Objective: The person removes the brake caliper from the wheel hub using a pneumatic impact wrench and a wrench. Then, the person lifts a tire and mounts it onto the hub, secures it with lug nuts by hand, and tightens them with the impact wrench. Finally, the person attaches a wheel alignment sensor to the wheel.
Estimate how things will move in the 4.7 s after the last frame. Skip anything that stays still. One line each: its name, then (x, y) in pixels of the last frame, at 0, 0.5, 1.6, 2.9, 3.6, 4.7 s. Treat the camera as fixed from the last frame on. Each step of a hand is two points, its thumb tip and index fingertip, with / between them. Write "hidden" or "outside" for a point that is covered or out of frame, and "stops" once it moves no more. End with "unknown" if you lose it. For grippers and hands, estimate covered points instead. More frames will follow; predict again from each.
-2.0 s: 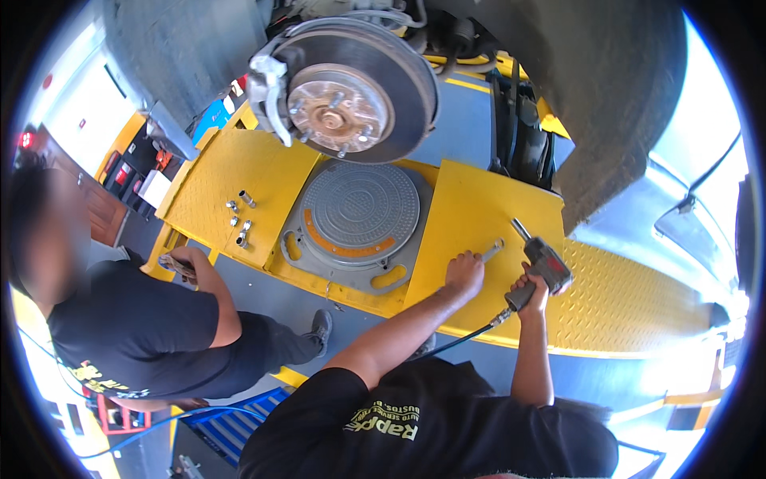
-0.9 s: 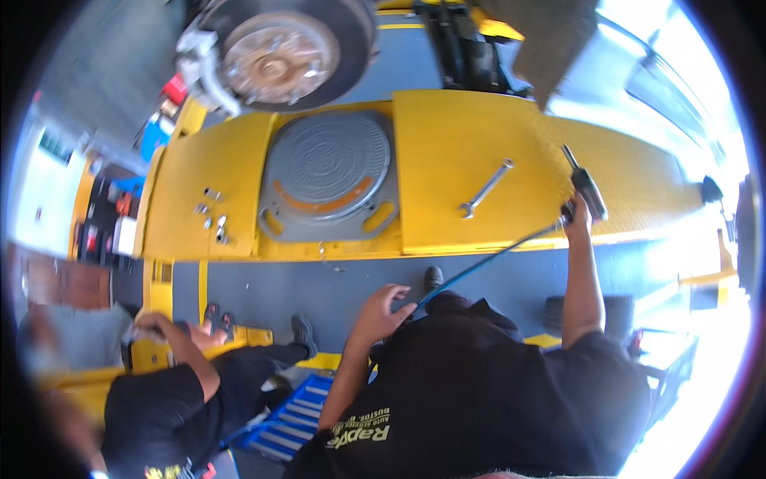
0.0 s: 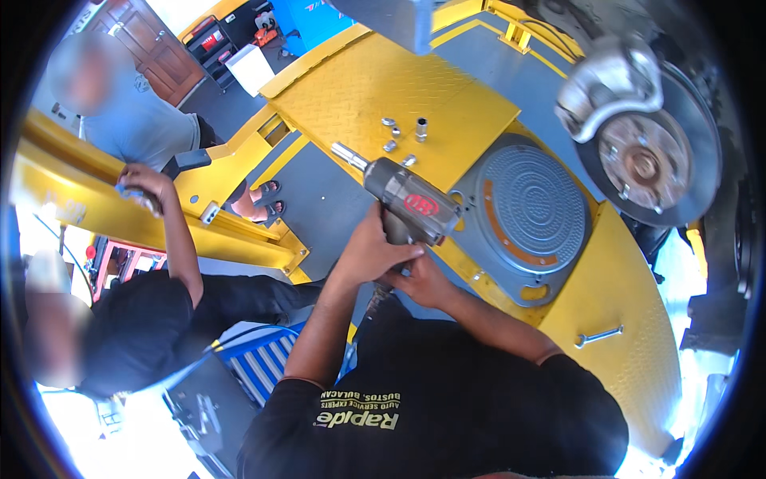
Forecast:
pneumatic impact wrench: (409, 204) (333, 113) (332, 98) (336, 94) (327, 97) (327, 97)
silver combination wrench: (600, 336) (600, 336) (515, 184) (371, 89) (371, 89) hidden
left hand: (418, 249)/(387, 202) (319, 137)/(322, 115) (316, 119)/(312, 98) (333, 125)/(330, 103) (328, 171)/(317, 167) (557, 427)/(556, 421)
right hand: (382, 277)/(381, 239) (445, 210)/(452, 192) (509, 208)/(521, 198) (492, 351)/(488, 350) (472, 436)/(473, 434) (551, 478)/(550, 477)

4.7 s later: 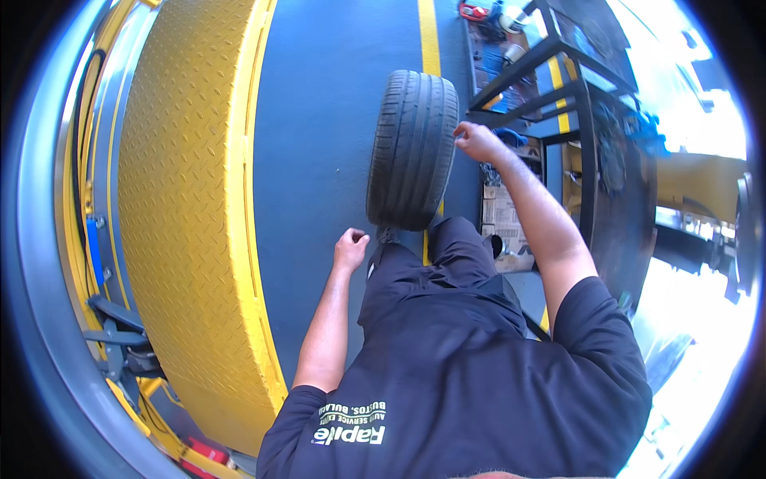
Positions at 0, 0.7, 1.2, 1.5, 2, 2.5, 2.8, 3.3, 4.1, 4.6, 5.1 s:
tire with silver alloy rim: (413, 150) (411, 169) (398, 228) (386, 259) (380, 308) (366, 320) (360, 320) (345, 327) (348, 346) (355, 340) (353, 329)
left hand: (366, 238)/(361, 236) (445, 207)/(422, 206) (398, 255)/(385, 277) (390, 309)/(400, 327) (385, 357)/(400, 349) (337, 361)/(347, 364) (326, 357)/(331, 368) (305, 347)/(298, 360) (335, 378)/(328, 387) (343, 392)/(337, 401) (408, 349)/(411, 335)
right hand: (457, 145)/(456, 136) (437, 154)/(439, 113) (377, 187)/(362, 170) (363, 253)/(346, 241) (340, 339)/(344, 312) (335, 333)/(346, 305) (352, 340)/(365, 316) (376, 313)/(359, 308) (375, 345)/(353, 341) (380, 341)/(369, 331) (365, 346)/(355, 343)

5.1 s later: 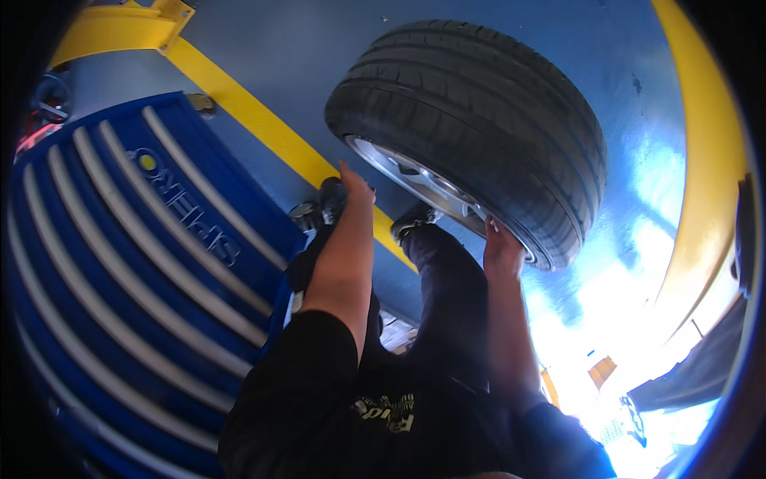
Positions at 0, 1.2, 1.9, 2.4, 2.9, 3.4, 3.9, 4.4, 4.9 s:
left hand: (339, 160)/(348, 168) (323, 240)/(412, 214) unknown

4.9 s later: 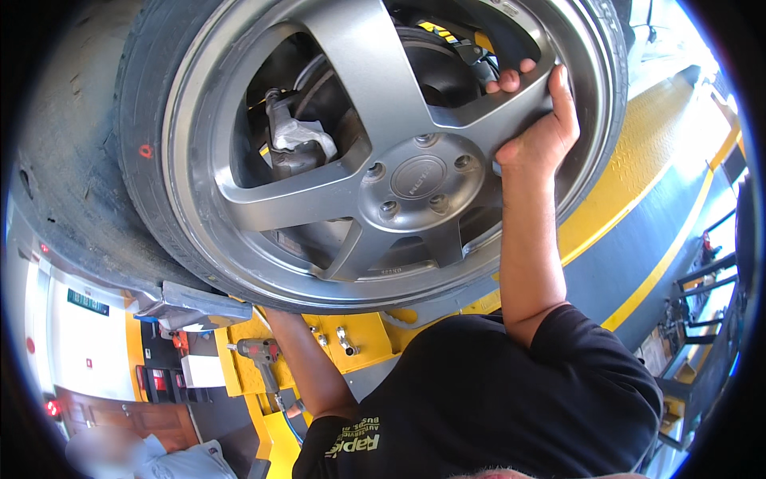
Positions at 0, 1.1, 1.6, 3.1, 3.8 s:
tire with silver alloy rim: (383, 156) (395, 145) (393, 152) (417, 139) (374, 213)
right hand: (561, 69)/(529, 62) (557, 56)/(525, 67) (591, 81)/(603, 62) (571, 142)/(596, 116) (366, 327)/(349, 329)

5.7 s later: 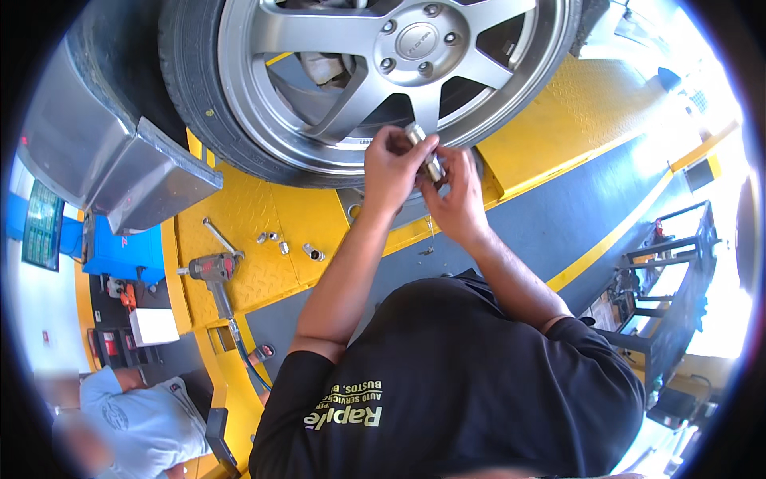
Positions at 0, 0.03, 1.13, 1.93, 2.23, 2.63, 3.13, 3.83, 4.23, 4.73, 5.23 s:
deep chrome socket: (429, 159) (435, 153) (438, 73) (440, 72) (440, 71) (437, 71) (439, 76) (437, 75) (440, 76) (433, 68) (428, 67)
chrome lug nut: (413, 132) (419, 124) (426, 61) (424, 60) (424, 62) (423, 61) (424, 62) (422, 60) hidden hidden hidden
left hand: (425, 141)/(412, 143) (432, 128)/(419, 131) (410, 155)/(407, 147) stops
right hand: (418, 184)/(428, 151) (428, 170)/(438, 142) (428, 81)/(450, 73) (438, 78)/(455, 68) (440, 78)/(456, 68) (439, 72)/(452, 65) (440, 73)/(452, 72) (437, 76)/(455, 68) (445, 72)/(450, 74) (433, 77)/(441, 81) (425, 79)/(444, 72)

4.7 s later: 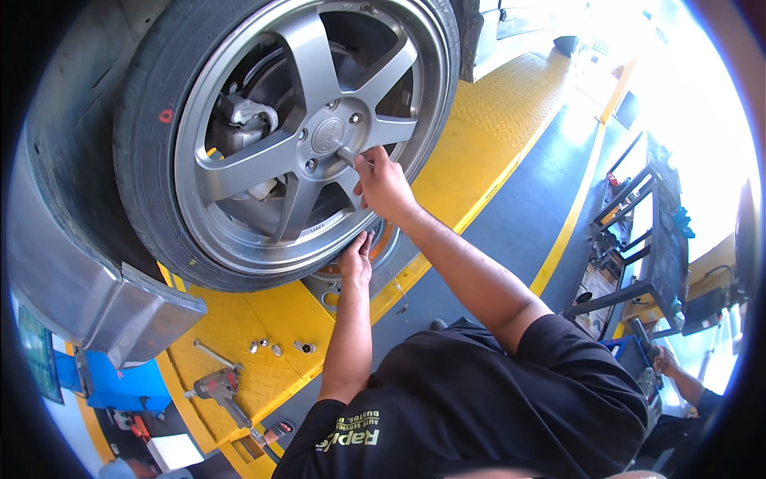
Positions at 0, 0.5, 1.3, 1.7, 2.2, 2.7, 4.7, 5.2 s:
deep chrome socket: (351, 157) (346, 156) (361, 151) (406, 275) (381, 284) (386, 249) (360, 110) (352, 108)
chrome lug nut: (263, 342) (263, 342) (263, 342) (286, 321) (336, 274) (373, 237) (338, 106) (333, 107)
left hand: (365, 234)/(354, 226) (364, 233)/(353, 225) (370, 236)/(371, 242) (272, 339)/(265, 328) (336, 284)/(329, 268) (374, 245)/(372, 231) unknown
right hand: (353, 164)/(361, 164) (348, 168)/(362, 155) (360, 144)/(367, 156) (406, 274)/(406, 271) (382, 299)/(373, 276) (397, 247)/(387, 243) (347, 119)/(362, 102) (349, 113)/(365, 96)

